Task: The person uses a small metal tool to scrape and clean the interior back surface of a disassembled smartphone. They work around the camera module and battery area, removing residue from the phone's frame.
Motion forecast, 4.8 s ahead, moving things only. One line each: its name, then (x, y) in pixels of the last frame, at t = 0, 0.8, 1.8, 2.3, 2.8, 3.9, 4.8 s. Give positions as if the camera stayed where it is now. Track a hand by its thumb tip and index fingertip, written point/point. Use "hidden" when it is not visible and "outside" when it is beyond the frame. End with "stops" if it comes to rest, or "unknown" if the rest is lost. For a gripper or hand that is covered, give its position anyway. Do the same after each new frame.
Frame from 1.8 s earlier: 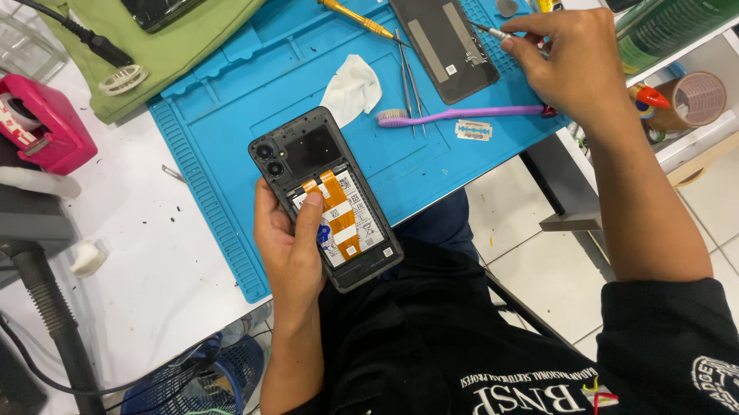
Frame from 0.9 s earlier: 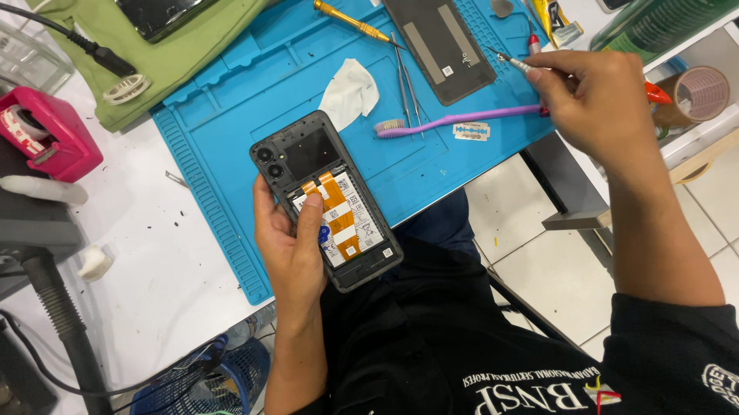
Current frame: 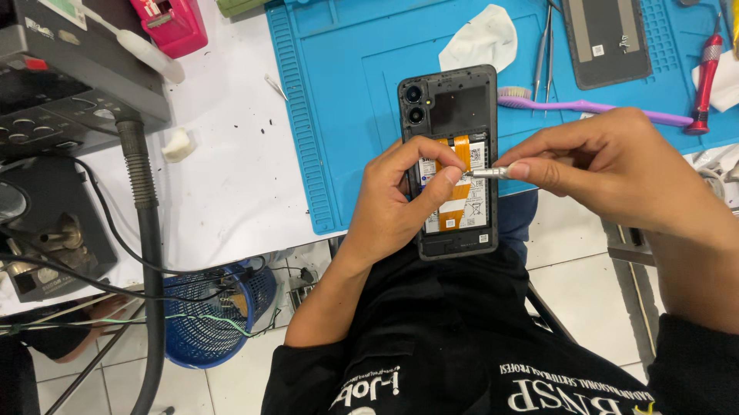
silver precision screwdriver: (522, 171) (540, 168) (558, 131) (556, 128) (566, 127) (550, 125) (547, 131)
left hand: (455, 169)/(459, 169) (451, 162)/(452, 160) (444, 149)/(430, 116) (442, 150)/(430, 117) (440, 151)/(428, 117) (438, 151)/(426, 119) (447, 150)/(418, 118)
right hand: (512, 171)/(497, 173) (536, 174)/(525, 158) (596, 146)/(573, 137) (587, 139)/(570, 135) (551, 181)/(551, 79) (552, 152)/(542, 113) (524, 181)/(523, 102)

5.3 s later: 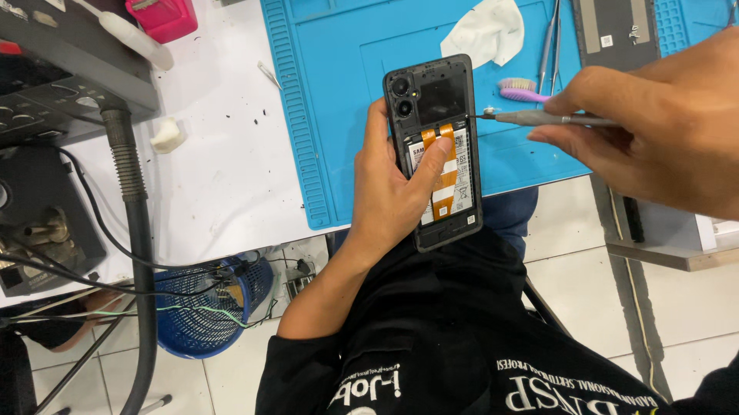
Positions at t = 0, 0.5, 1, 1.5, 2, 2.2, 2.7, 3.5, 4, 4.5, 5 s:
black smartphone with exposed battery: (435, 153) (434, 153) (435, 154) (435, 154) (436, 156) (436, 156) (437, 158) (442, 167) (431, 160) stops
silver precision screwdriver: (550, 119) (548, 120) (547, 120) (543, 121) (535, 120) (535, 130) (534, 120) (540, 151) (551, 151) (561, 150) (561, 154)
left hand: (446, 140)/(416, 104) (446, 141)/(415, 103) (446, 141)/(415, 103) (445, 142)/(414, 104) (445, 142)/(414, 101) (447, 141)/(419, 108) (447, 140)/(419, 104) (460, 164)/(469, 155) (443, 145)/(451, 149) (449, 148)/(449, 149) (448, 152)/(449, 151)
right hand: (542, 143)/(561, 110) (524, 157)/(537, 104) (543, 118)/(547, 110) (532, 137)/(551, 115) (528, 127)/(622, 136) (532, 156)/(516, 95) (532, 133)/(559, 122) (522, 174)/(507, 150) (535, 171)/(523, 144) (551, 172)/(535, 138) (549, 179)/(530, 138)

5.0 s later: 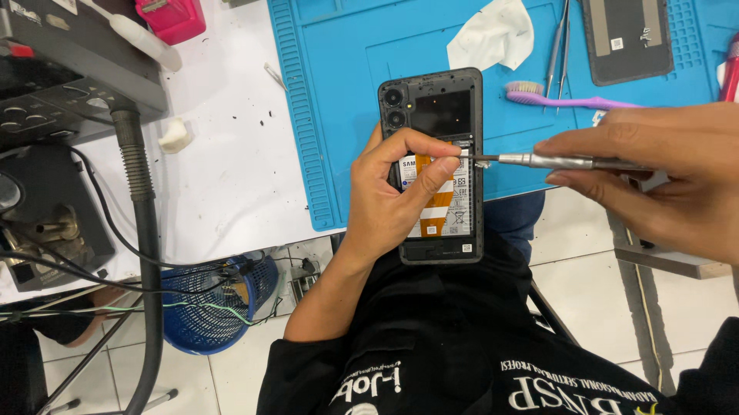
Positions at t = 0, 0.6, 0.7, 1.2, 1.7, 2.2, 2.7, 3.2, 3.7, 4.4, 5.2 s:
silver precision screwdriver: (566, 163) (536, 153) (529, 156) (520, 150) (525, 152) (518, 143) (519, 142) (508, 142) (514, 141) (560, 117) (537, 151)
left hand: (452, 159)/(453, 158) (441, 147)/(395, 72) (442, 148)/(420, 97) (439, 151)/(420, 100) (439, 148)/(421, 99) (440, 148)/(422, 101) (437, 148)/(420, 101) (437, 146)/(421, 99) (438, 146)/(418, 97) (427, 147)/(448, 128) (438, 149)/(438, 159)
right hand: (553, 187)/(535, 146) (571, 174)/(539, 169) (569, 162)/(526, 171) (533, 173)/(520, 150) (537, 178)/(585, 168) (513, 157)/(518, 130) (500, 183)/(525, 123) (500, 160)/(532, 140) (509, 193)/(492, 100) (546, 133)/(543, 110) (526, 167)/(517, 140)

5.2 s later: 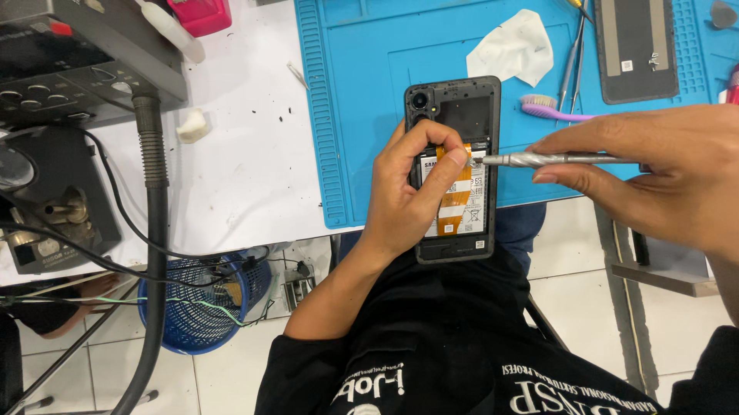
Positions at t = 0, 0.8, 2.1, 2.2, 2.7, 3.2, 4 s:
silver precision screwdriver: (554, 159) (576, 153) (498, 170) (497, 171) (496, 169) (497, 162) (485, 153)
left hand: (461, 151)/(458, 161) (456, 147)/(459, 158) (452, 155)/(445, 104) (452, 154)/(445, 102) (454, 156)/(444, 104) (452, 159)/(444, 105) (450, 150)/(435, 103)
right hand: (544, 173)/(535, 148) (573, 175)/(565, 136) (569, 166)/(514, 173) (545, 165)/(511, 174) (508, 188)/(519, 175) (480, 205)/(535, 160) (495, 163)/(512, 141)

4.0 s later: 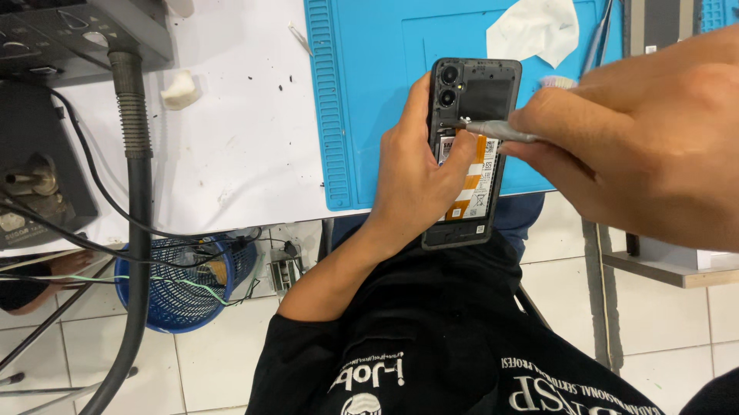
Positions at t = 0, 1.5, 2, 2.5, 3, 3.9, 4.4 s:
silver precision screwdriver: (510, 131) (507, 130) (498, 133) (607, 117) (595, 126) (611, 128) (587, 111)
left hand: (470, 127)/(455, 74) (474, 124)/(458, 75) (474, 126)/(461, 75) (482, 133)/(493, 107) (497, 132)/(497, 127) (485, 126)/(485, 127) (474, 120)/(449, 49)
right hand: (521, 144)/(543, 120) (518, 143)/(535, 126) (515, 144)/(546, 146) (607, 139)/(589, 107) (587, 145)/(577, 127) (612, 146)/(598, 112) (626, 138)/(600, 120)

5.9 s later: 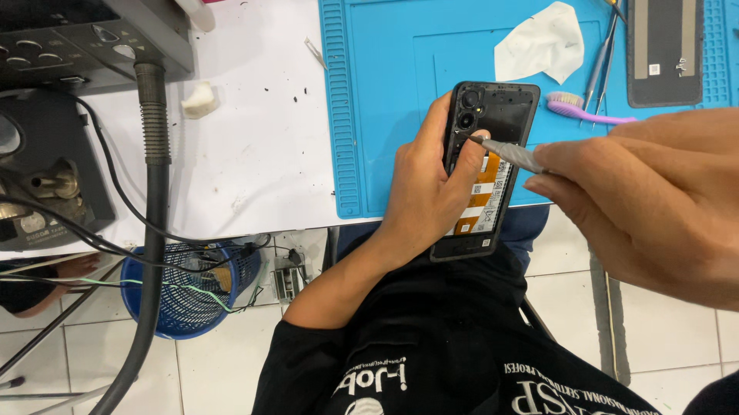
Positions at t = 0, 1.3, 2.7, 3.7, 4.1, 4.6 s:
silver precision screwdriver: (527, 158) (518, 136) (498, 135) (501, 133) (490, 135) (496, 138)
right hand: (540, 186)/(558, 166) (507, 179)/(506, 100) (516, 126)/(529, 123) (498, 141)/(554, 127) (558, 113)/(592, 161) (512, 129)/(569, 152)

